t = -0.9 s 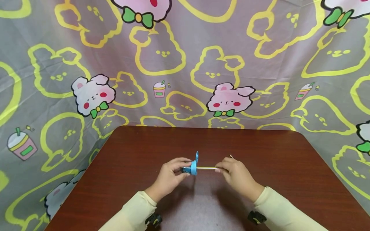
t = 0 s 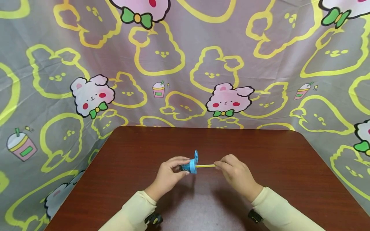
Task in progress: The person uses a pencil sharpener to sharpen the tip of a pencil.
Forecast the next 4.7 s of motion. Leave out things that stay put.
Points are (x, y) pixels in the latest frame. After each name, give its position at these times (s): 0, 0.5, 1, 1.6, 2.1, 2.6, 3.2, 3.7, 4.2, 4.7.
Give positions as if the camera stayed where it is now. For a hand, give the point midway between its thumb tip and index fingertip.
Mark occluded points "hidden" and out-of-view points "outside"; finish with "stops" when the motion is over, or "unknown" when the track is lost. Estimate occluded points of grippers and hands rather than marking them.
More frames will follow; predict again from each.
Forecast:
right hand: (215, 166) (214, 174) (214, 165) (215, 171) (214, 168) (215, 170) (215, 175) (217, 167) (216, 176) (214, 166)

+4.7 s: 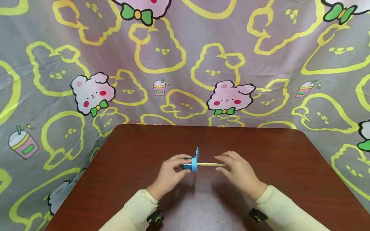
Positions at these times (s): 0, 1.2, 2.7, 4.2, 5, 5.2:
right hand: (215, 165) (214, 164) (215, 165) (216, 174) stops

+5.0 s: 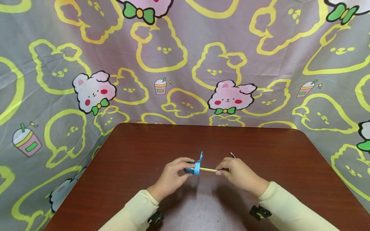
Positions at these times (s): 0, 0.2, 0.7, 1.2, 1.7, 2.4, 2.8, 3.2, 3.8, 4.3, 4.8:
blue pencil sharpener with flip lid: (196, 168) (195, 167) (193, 164) (192, 162) stops
yellow pencil: (210, 170) (210, 169) (212, 168) (213, 166) (216, 165) (221, 162) (223, 162) (225, 163) (225, 167) (227, 169) (226, 172)
left hand: (194, 171) (193, 170) (191, 167) (190, 165) stops
right hand: (215, 173) (217, 172) (219, 172) (221, 171) (223, 170) (227, 171) (229, 170) (230, 171) (230, 175) (231, 177) (230, 179)

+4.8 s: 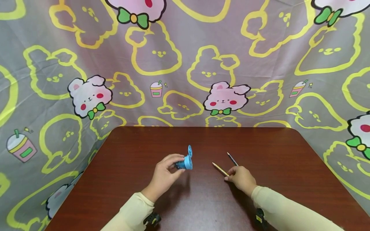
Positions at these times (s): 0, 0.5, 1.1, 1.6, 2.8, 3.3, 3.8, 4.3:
right hand: (226, 178) (226, 178) (225, 178) (224, 175) (237, 168) (239, 170) stops

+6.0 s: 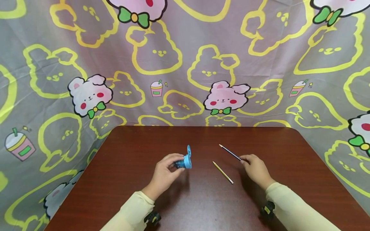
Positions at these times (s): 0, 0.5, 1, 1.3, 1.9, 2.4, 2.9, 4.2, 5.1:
dark blue pencil: (233, 155) (229, 156) (226, 158) (224, 160) (219, 163) (215, 164) (211, 165) (205, 164) (204, 167)
right hand: (241, 161) (238, 161) (236, 163) (234, 165) (231, 166) (228, 166) (223, 166) (217, 163) (214, 170)

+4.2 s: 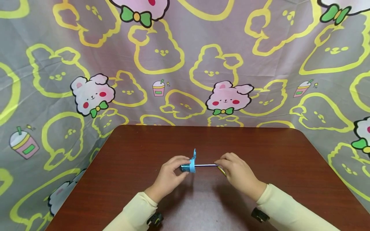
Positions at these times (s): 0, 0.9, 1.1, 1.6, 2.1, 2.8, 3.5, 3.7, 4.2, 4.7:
right hand: (219, 165) (216, 171) (216, 175) (216, 169) (216, 175) (214, 170) (216, 167) (215, 170) (215, 174) (212, 169)

